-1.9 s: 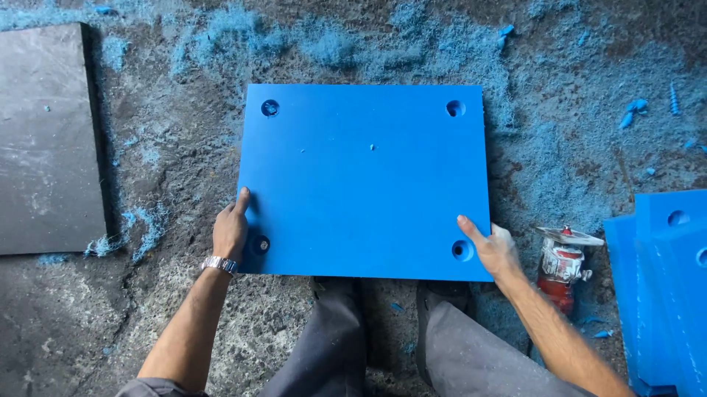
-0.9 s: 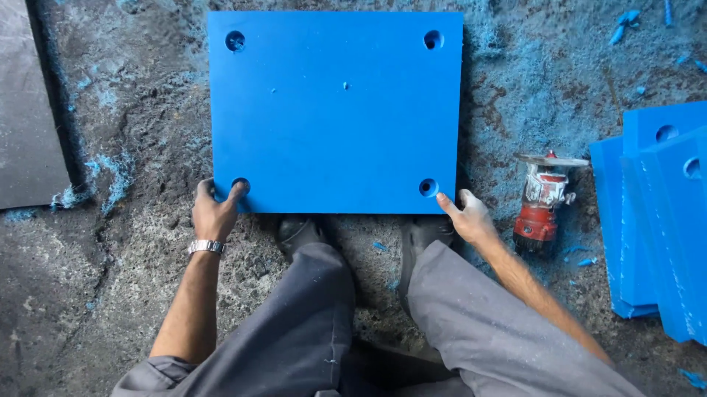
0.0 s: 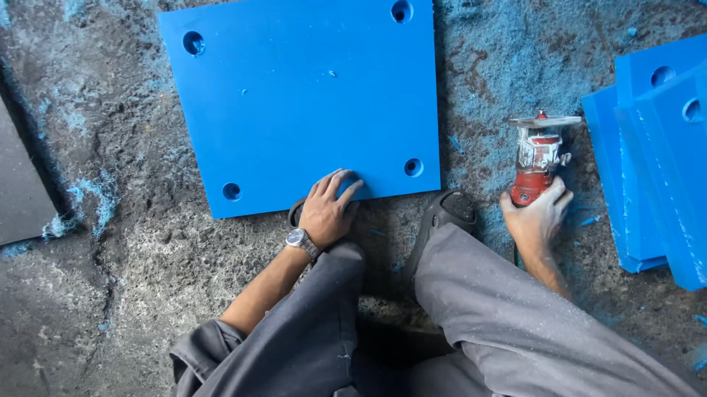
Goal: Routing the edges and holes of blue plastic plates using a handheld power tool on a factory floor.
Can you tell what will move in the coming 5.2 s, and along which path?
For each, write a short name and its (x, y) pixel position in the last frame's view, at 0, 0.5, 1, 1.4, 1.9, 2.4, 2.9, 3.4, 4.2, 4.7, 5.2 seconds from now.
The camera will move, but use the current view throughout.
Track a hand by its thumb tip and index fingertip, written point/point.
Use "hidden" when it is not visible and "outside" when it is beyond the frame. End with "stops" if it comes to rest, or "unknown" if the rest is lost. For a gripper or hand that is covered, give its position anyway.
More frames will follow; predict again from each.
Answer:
red and black handheld router: (536, 165) (496, 183) (449, 194) (457, 195) (465, 209) (465, 212) (464, 211) (479, 206) (465, 203) stops
left hand: (356, 206)/(360, 182) (400, 207)/(413, 182) (447, 203)/(472, 166) (457, 221)/(461, 165) (469, 247)/(462, 176) (472, 257)/(487, 198) (466, 252)/(480, 197) (445, 219)/(440, 168) (420, 216)/(426, 171) (417, 217)/(425, 174) (414, 214)/(424, 172)
right hand: (503, 196)/(557, 178) (506, 204)/(493, 191) (447, 232)/(478, 178) (444, 232)/(473, 158) (440, 232)/(463, 171) (444, 224)/(460, 182) (445, 229)/(466, 183) (446, 222)/(476, 187) (431, 214)/(462, 185) stops

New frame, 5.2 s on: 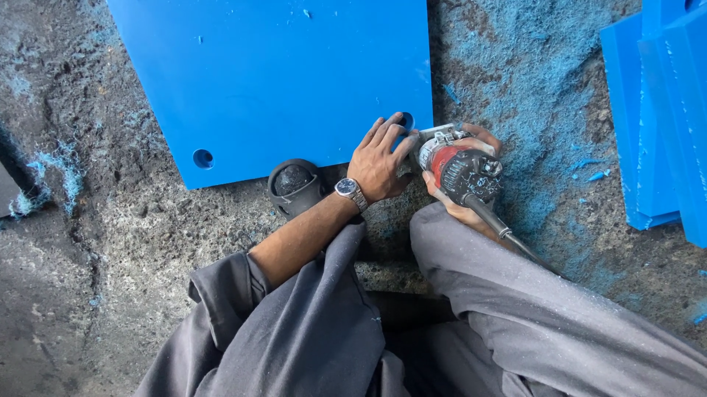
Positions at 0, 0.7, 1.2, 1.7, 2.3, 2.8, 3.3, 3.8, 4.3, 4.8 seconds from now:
red and black handheld router: (456, 168) (461, 164) (463, 163) (460, 163) (462, 155) (461, 149) (462, 141) (465, 135) (466, 126) (465, 120)
left hand: (406, 179)/(417, 133) (408, 176)/(419, 129) (405, 173)/(416, 123) (364, 167)/(349, 87) (365, 167)/(352, 89) (364, 167)/(351, 89) (364, 169)/(352, 91) (365, 170)/(354, 94) (328, 142)/(321, 69) (320, 146)/(308, 66)
right hand: (425, 178)/(456, 144) (425, 172)/(457, 141) (423, 172)/(463, 123) (422, 174)/(462, 125) (423, 165)/(463, 124) (422, 159)/(460, 118) (422, 152)/(460, 110) (424, 147)/(461, 103) (423, 140)/(461, 94) (421, 135)/(460, 90)

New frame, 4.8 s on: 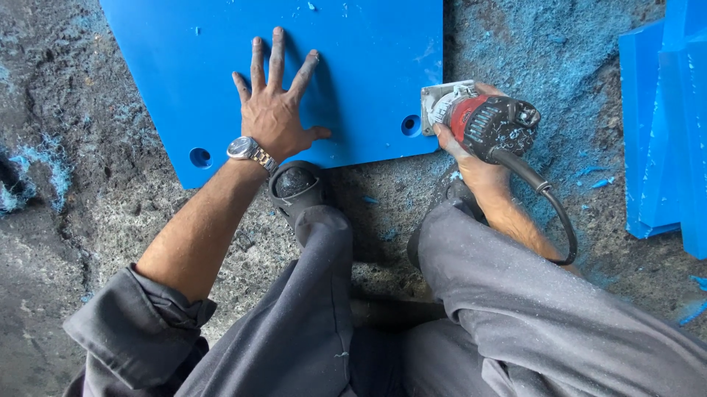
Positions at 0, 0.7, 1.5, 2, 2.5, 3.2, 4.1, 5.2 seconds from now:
red and black handheld router: (482, 119) (481, 109) (482, 95) (482, 86) (484, 77) (484, 68) (486, 68) (481, 60)
left hand: (326, 140)/(317, 54) (327, 141)/(317, 55) (326, 141)/(316, 54) (325, 142)/(316, 55) (326, 142)/(316, 55) (327, 143)/(316, 55) (326, 142)/(316, 55) (399, 117)/(399, 41)
right hand: (434, 133)/(478, 87) (434, 122)/(478, 78) (433, 111)/(478, 66) (434, 104)/(478, 57) (437, 97)/(473, 59) (436, 87)/(478, 44) (439, 87)/(479, 46) (438, 82)/(464, 52)

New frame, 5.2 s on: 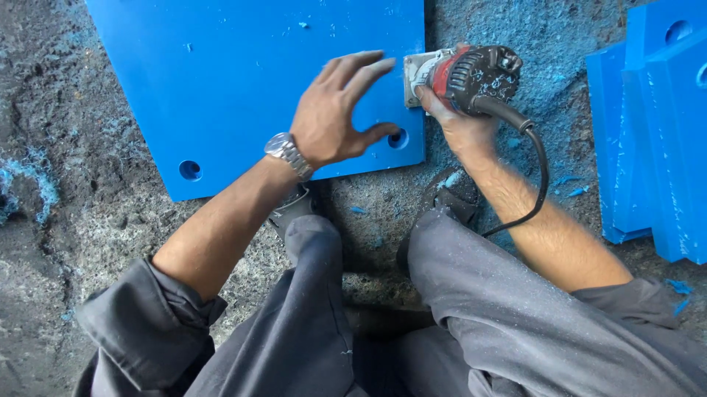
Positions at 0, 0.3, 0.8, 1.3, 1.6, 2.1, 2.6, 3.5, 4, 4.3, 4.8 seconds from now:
red and black handheld router: (463, 78) (473, 79) (477, 90) (474, 92) (477, 85) (466, 95) (454, 100) (464, 89) (465, 79) (463, 74) (466, 73)
left hand: (387, 131)/(386, 60) (471, 128)/(506, 31) (474, 130)/(510, 40) (478, 129)/(516, 35) (463, 135)/(513, 36) outside (295, 27)/outside (304, 13)/outside (310, 2)/outside stops
right hand: (424, 98)/(447, 71) (451, 127)/(455, 104) (470, 271)/(471, 238) (445, 112)/(476, 84) (442, 117)/(461, 88) (422, 99)/(466, 61) (412, 107)/(455, 71) (422, 99)/(463, 67) (420, 89)/(463, 52) (419, 89)/(465, 54) (420, 84)/(466, 46)

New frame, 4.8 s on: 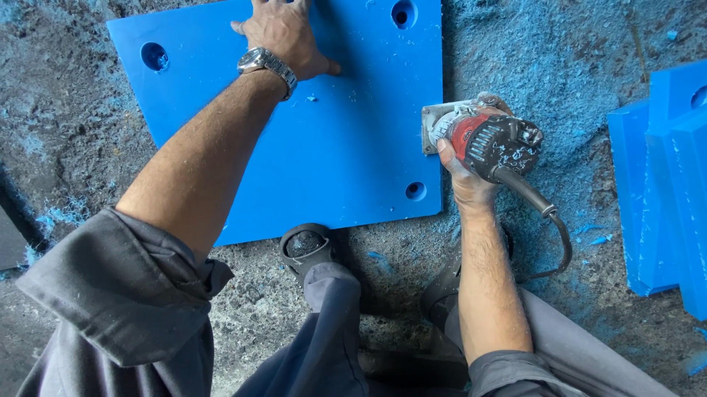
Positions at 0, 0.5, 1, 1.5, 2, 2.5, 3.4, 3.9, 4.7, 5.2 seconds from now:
red and black handheld router: (483, 138) (484, 132) (486, 123) (486, 116) (489, 109) (489, 100) (489, 84) (486, 78) (486, 65) (487, 56)
right hand: (438, 146)/(483, 113) (440, 140)/(486, 107) (443, 133)/(479, 104) (443, 128)/(484, 96) (445, 121)/(482, 92) (446, 113)/(481, 86) (445, 100)/(476, 74) (443, 94)/(475, 66) (441, 81)/(478, 46) (442, 75)/(473, 46)

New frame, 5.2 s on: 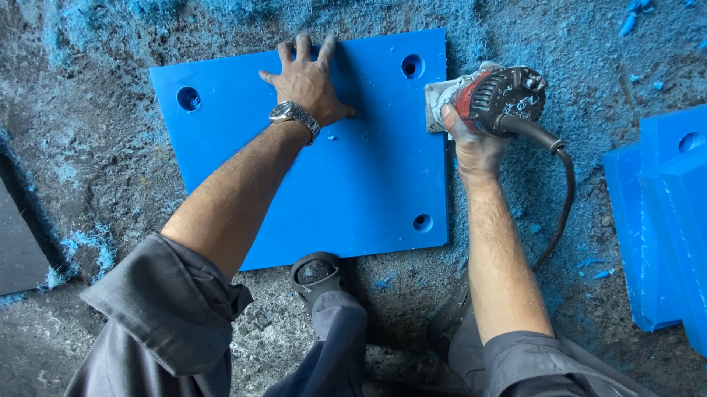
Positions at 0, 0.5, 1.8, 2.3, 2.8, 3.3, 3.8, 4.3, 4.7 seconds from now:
red and black handheld router: (486, 101) (488, 93) (492, 67) (494, 56) (495, 45) (495, 36) (494, 30) (492, 26) (492, 24)
right hand: (446, 117)/(474, 92) (446, 108)/(481, 78) (448, 84)/(482, 53) (450, 73)/(482, 43) (450, 64)/(477, 43) (451, 56)/(480, 33) (449, 49)/(475, 31) (450, 42)/(478, 24) (451, 39)/(480, 18)

